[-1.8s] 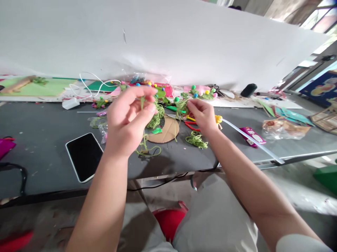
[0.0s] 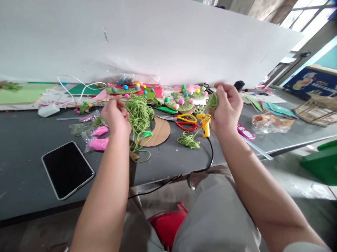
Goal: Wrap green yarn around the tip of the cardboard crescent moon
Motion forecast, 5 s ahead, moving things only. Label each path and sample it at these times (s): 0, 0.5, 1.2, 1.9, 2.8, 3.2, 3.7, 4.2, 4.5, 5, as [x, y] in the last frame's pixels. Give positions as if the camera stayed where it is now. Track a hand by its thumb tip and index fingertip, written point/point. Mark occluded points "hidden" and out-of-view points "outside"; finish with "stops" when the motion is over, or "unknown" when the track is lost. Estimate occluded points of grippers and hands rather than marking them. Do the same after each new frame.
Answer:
loose bunch of green yarn: [213, 102] [199, 108] [184, 139] [186, 108] [200, 97] [186, 102] [175, 128] [179, 128] [187, 117] [191, 136]
cardboard crescent moon: [161, 132] [161, 132] [161, 132] [161, 132] [161, 132] [164, 135] [167, 133] [168, 130] [164, 134] [156, 136]
right hand: [221, 86]/[213, 86] [200, 91]/[197, 99] [189, 143]/[186, 141] [188, 101]/[189, 101] [216, 77]/[196, 85] [199, 79]/[186, 92] [174, 121]/[167, 118] [176, 129]/[169, 123] [190, 122]/[183, 113] [186, 131]/[182, 125]

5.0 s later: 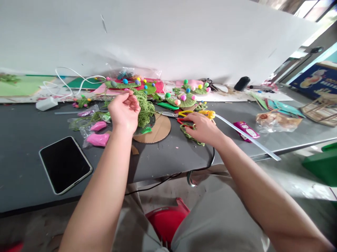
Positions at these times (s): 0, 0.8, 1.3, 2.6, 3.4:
large green yarn bundle: [144, 109] [139, 107] [139, 106] [133, 109] [133, 109]
loose bunch of green yarn: [192, 133] [198, 131] stops
left hand: [129, 90]/[130, 93] [137, 117]/[141, 108] [141, 113]/[143, 111] [93, 89]/[97, 79] [119, 95]/[118, 90]
right hand: [187, 127]/[183, 121] [154, 117]/[153, 116] [158, 120]/[156, 119] [171, 109]/[171, 110] [144, 123]/[150, 129]

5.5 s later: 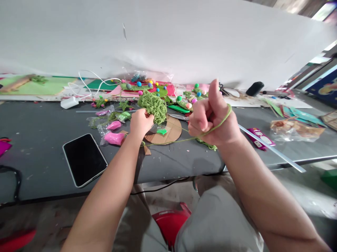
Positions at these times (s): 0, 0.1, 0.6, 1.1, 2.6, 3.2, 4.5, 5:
left hand: [151, 118]/[150, 119] [151, 117]/[150, 119] [154, 116]/[151, 120] [152, 115]/[149, 119] [150, 114]/[148, 117] [156, 113]/[153, 106] [145, 113]/[146, 107] [141, 112]/[141, 106]
right hand: [207, 81]/[199, 123] [186, 99]/[186, 117] [175, 111]/[175, 121] [171, 119]/[175, 123] [194, 134]/[191, 133] [166, 113]/[167, 113] [170, 115]/[171, 117] [175, 104]/[176, 108]

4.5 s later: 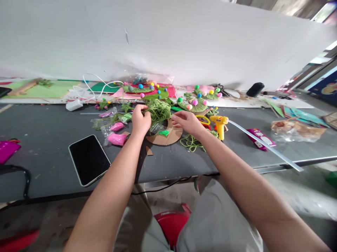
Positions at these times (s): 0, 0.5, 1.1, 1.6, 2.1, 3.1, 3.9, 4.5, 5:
large green yarn bundle: [157, 110] [158, 110] [156, 114] [155, 109] [113, 79] [121, 78] [156, 85] [93, 75] [94, 76]
left hand: [146, 114]/[147, 109] [143, 114]/[143, 108] [161, 115]/[153, 107] [150, 110]/[145, 104] [116, 94]/[131, 95] [121, 94]/[134, 93] [147, 99]/[156, 102] [97, 90]/[112, 91] [99, 89]/[113, 91]
right hand: [171, 117]/[172, 119] [175, 106]/[177, 109] [165, 108]/[163, 111] [166, 112]/[171, 109] [162, 133]/[166, 131] [151, 118]/[154, 121] [170, 101]/[165, 104] [178, 132]/[178, 126] [175, 93]/[178, 104]

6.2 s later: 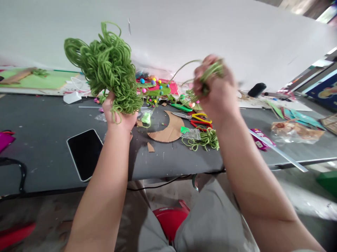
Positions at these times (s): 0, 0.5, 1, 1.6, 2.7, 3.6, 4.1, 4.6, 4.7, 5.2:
large green yarn bundle: [107, 69] [112, 70] [119, 72] [171, 102] [171, 116] [168, 117] [171, 124] [169, 119] [169, 116] [172, 117]
left hand: [109, 82]/[124, 80] [117, 84]/[127, 86] [120, 85]/[130, 83] [165, 103]/[170, 104] [167, 110]/[166, 110] [161, 103]/[161, 103] [173, 112]/[168, 111] [167, 107]/[161, 106] [167, 107]/[161, 103] [159, 115]/[156, 108]

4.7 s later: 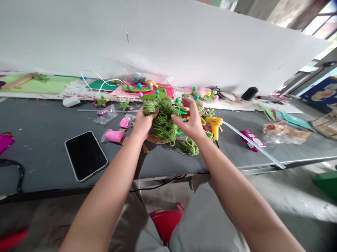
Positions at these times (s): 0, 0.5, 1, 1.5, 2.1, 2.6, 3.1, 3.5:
large green yarn bundle: [163, 119] [166, 119] [165, 122] [164, 123] [159, 118] [161, 126] [165, 134] [168, 129]
left hand: [161, 110]/[156, 107] [154, 117]/[152, 111] [150, 121]/[155, 108] [158, 117]/[159, 113] [130, 107]/[130, 102] [154, 116]/[156, 108] [156, 116]/[154, 111] [148, 118]/[150, 110]
right hand: [173, 117]/[180, 102] [184, 107]/[185, 110] [186, 102]/[189, 107] [166, 118]/[167, 112] [174, 115]/[173, 116] [169, 118]/[168, 117] [162, 121]/[161, 117] [175, 106]/[175, 113]

